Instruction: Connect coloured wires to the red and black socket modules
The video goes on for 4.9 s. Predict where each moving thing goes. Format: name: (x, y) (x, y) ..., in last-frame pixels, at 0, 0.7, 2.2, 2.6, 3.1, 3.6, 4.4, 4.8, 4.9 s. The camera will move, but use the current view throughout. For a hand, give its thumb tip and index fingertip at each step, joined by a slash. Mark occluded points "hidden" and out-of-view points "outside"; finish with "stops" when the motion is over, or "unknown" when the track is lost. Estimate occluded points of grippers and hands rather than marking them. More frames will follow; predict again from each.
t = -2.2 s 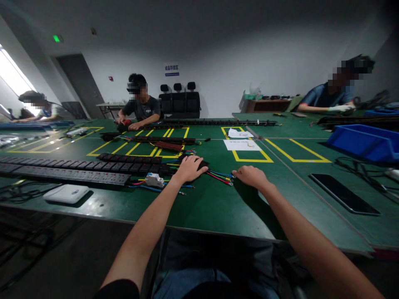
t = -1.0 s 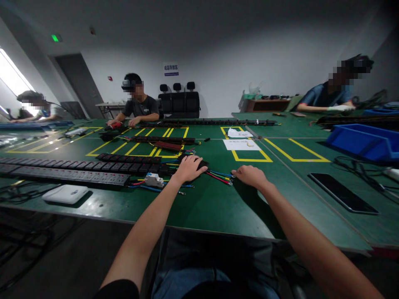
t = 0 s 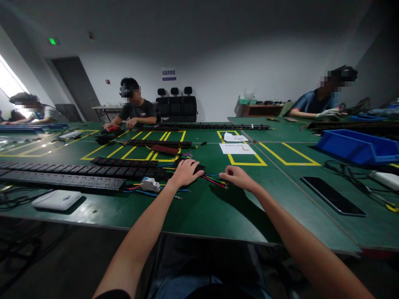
right hand: (219, 174)/(225, 178) (220, 172)/(226, 177) (222, 174)/(228, 179) (219, 179)/(227, 184) (218, 181)/(226, 183) (218, 184)/(223, 180) (217, 173)/(216, 172) (216, 171)/(216, 170) (218, 168)/(218, 170)

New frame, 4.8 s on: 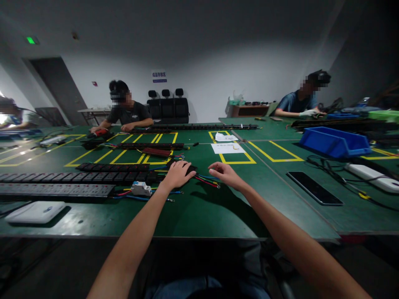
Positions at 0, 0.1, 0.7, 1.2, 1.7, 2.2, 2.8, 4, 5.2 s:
right hand: (208, 171)/(208, 171) (209, 168)/(210, 171) (209, 180)/(220, 188) (209, 176)/(220, 183) (212, 179)/(220, 183) (215, 183)/(219, 187) (216, 184)/(218, 185) (215, 176)/(224, 183) (216, 177)/(223, 184)

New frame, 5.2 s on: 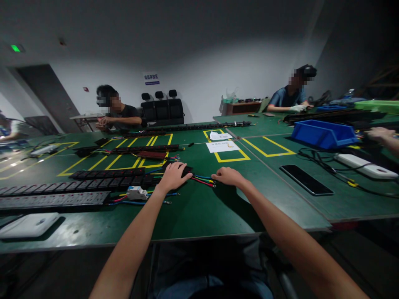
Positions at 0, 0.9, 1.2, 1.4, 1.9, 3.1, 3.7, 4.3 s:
right hand: (212, 176)/(220, 183) (208, 176)/(210, 180) (206, 173)/(206, 177) (205, 172)/(204, 177) (197, 174)/(195, 178) (203, 164)/(198, 167) (197, 169)/(194, 170) (196, 168)/(202, 175)

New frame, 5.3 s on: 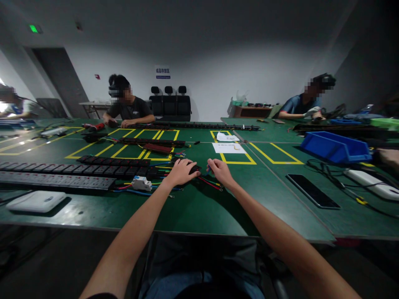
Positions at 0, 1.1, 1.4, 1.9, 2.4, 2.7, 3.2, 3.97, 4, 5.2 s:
bundle of coloured wires: (210, 180) (210, 180) (210, 180) (210, 180) (210, 177) (210, 177) (210, 178) (210, 175) (210, 175) (212, 168)
right hand: (207, 159)/(208, 168) (214, 158)/(211, 165) (213, 160)/(211, 163) (213, 156)/(211, 163) (217, 169)/(213, 166) (217, 172)/(218, 173) (212, 174)/(215, 173) (214, 166)/(219, 172) (214, 165)/(220, 172) (221, 170)/(221, 171)

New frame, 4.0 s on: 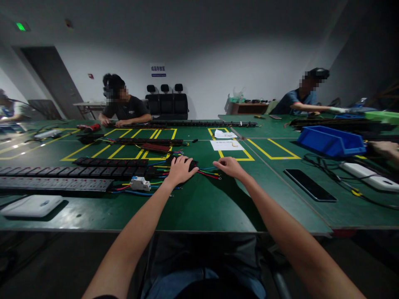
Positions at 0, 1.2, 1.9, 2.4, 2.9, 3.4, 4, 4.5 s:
right hand: (213, 162)/(218, 170) (219, 168)/(220, 168) (222, 160)/(223, 160) (215, 166)/(218, 168) (214, 171)/(217, 171) (210, 173)/(216, 173) (211, 171)/(213, 171) (210, 166)/(210, 163)

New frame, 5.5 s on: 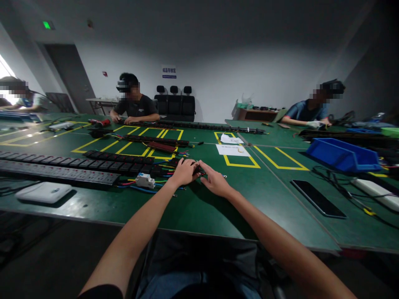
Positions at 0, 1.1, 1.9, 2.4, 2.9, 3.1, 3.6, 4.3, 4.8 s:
black socket module: (190, 169) (190, 168) (190, 168) (190, 168) (190, 167) (188, 165) (186, 159) stops
bundle of coloured wires: (205, 175) (208, 175) (210, 175) (211, 175) (212, 175) (213, 170) (214, 156) stops
left hand: (199, 174)/(200, 164) (199, 172)/(201, 162) (199, 172)/(201, 163) (199, 172)/(201, 163) (197, 173)/(201, 163) (197, 170)/(199, 160) (197, 161)/(195, 148) (198, 160)/(196, 147) (197, 163)/(197, 151)
right hand: (202, 179)/(197, 162) (214, 170)/(212, 159) (217, 178)/(217, 179) (220, 177)/(221, 180) (221, 167)/(224, 173) (221, 165)/(227, 172) (228, 155)/(231, 164) (228, 152)/(229, 163) (224, 158)/(229, 165)

